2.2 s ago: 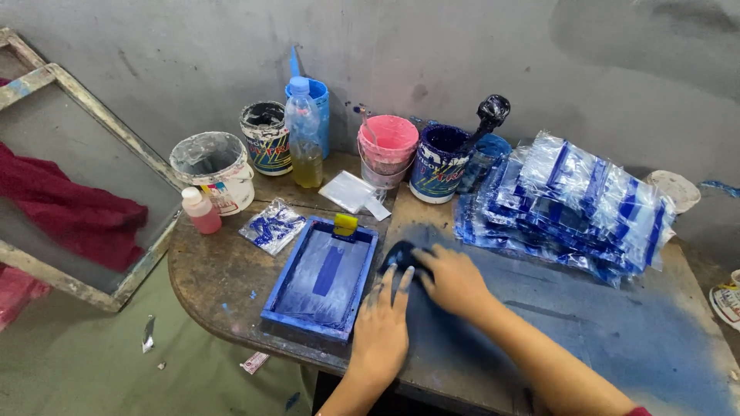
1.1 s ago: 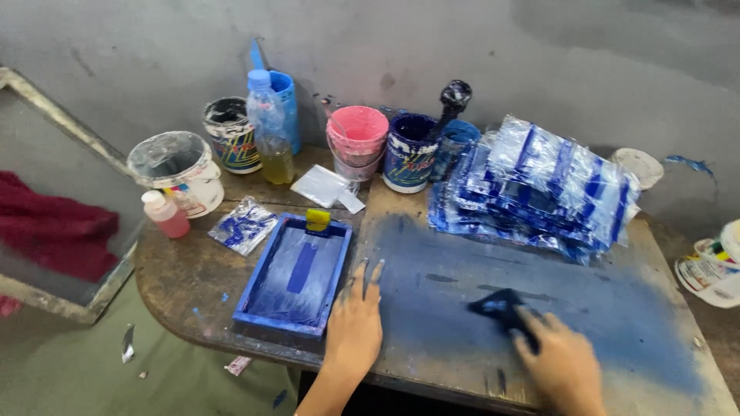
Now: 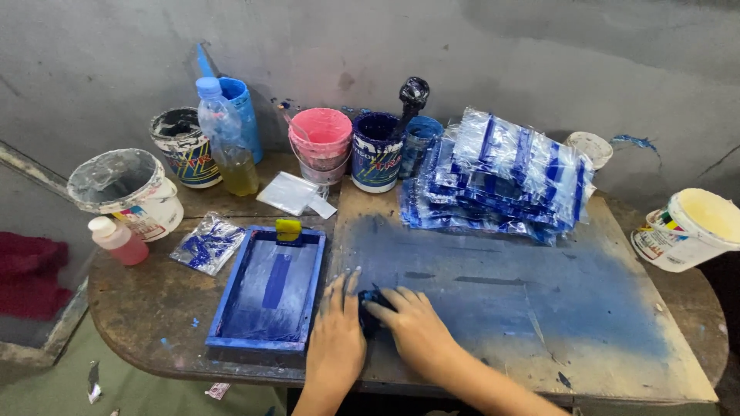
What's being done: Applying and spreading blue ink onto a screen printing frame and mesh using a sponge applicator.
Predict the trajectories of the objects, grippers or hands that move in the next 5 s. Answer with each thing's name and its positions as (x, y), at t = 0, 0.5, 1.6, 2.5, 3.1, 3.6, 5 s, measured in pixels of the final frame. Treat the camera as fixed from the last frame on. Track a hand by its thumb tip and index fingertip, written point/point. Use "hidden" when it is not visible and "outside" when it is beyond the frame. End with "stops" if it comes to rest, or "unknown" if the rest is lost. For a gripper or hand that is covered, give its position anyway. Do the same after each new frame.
dark blue ink-stained rag: (371, 309) (342, 237) (383, 305) (555, 317) (632, 322) (606, 323) (434, 245)
left hand: (356, 317)/(356, 273) (348, 320)/(352, 271) (372, 318)/(376, 303) (548, 330)/(544, 306) (616, 314)/(627, 286) (559, 367)/(592, 350) (365, 300)/(361, 277)
right hand: (393, 319)/(368, 304) (365, 236)/(343, 223) (394, 319)/(375, 303) (564, 334)/(543, 307) (634, 337)/(624, 311) (627, 344)/(614, 312) (457, 258)/(439, 234)

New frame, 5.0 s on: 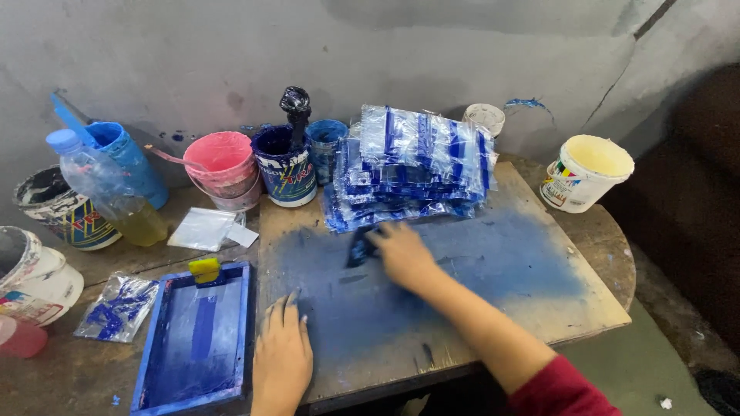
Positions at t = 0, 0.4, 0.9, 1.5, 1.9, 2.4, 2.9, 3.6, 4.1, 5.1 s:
dark blue ink-stained rag: (364, 245) (510, 229) (399, 239) (286, 280) (398, 259) (551, 249) (330, 247) (519, 275) (365, 293) (321, 264)
left hand: (302, 320)/(295, 297) (301, 320)/(295, 300) (292, 321)/(293, 292) (297, 314)/(282, 284) (304, 319)/(293, 297) (305, 320)/(294, 300) (310, 320)/(288, 290) (313, 320)/(287, 291) (313, 318)/(293, 288) (313, 322)/(286, 294)
right hand: (388, 252)/(367, 232) (525, 235)/(519, 219) (409, 249)/(405, 227) (297, 294)/(274, 279) (408, 267)/(393, 252) (552, 260)/(564, 245) (341, 258)/(333, 243) (526, 288)/(515, 270) (371, 295)/(360, 292) (333, 274)/(316, 259)

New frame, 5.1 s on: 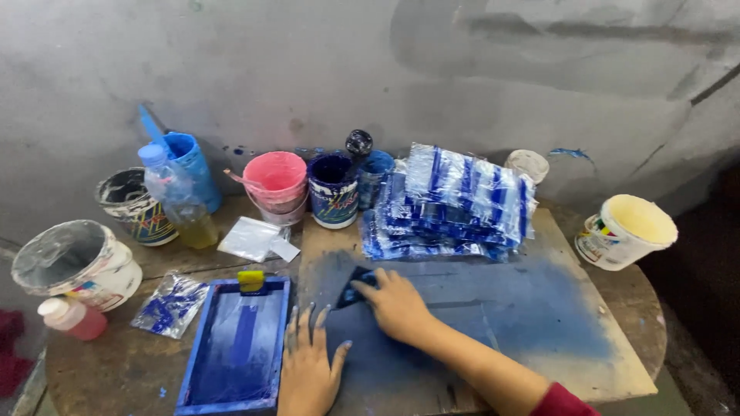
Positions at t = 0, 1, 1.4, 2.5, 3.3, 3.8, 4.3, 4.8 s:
dark blue ink-stained rag: (358, 287) (504, 289) (378, 337) (575, 327) (367, 348) (340, 331) (349, 288) (429, 271)
left hand: (347, 342)/(324, 311) (348, 340)/(326, 311) (349, 340)/(330, 309) (405, 358)/(392, 326) (365, 375)/(359, 334) (331, 345)/(328, 345) (334, 293)/(332, 290) (415, 266)/(414, 269)
right hand: (369, 298)/(353, 281) (512, 306)/(507, 283) (394, 358)/(375, 331) (581, 351)/(569, 317) (373, 368)/(353, 371) (348, 349)/(344, 358) (353, 301)/(347, 304) (431, 281)/(424, 282)

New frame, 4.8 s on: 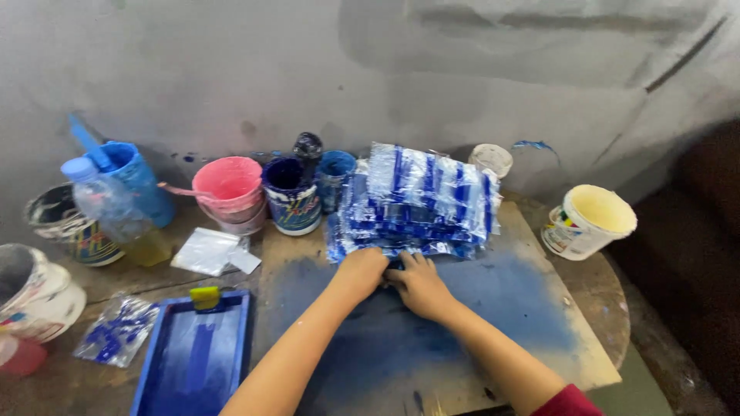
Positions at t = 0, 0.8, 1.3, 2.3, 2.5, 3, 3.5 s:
dark blue ink-stained rag: (392, 270) (541, 264) (544, 309) (311, 371) (336, 386) (475, 281) (502, 231)
left hand: (378, 266)/(377, 269) (529, 265)/(530, 272) (525, 310)/(529, 312) (292, 380)/(295, 372) (323, 410)/(316, 389) (338, 365)/(329, 338) (366, 345)/(364, 319)
right hand: (394, 280)/(388, 281) (543, 284)/(538, 281) (545, 331)/(538, 313) (317, 398)/(299, 386) outside/(317, 400) (486, 291)/(470, 273) (504, 244)/(493, 227)

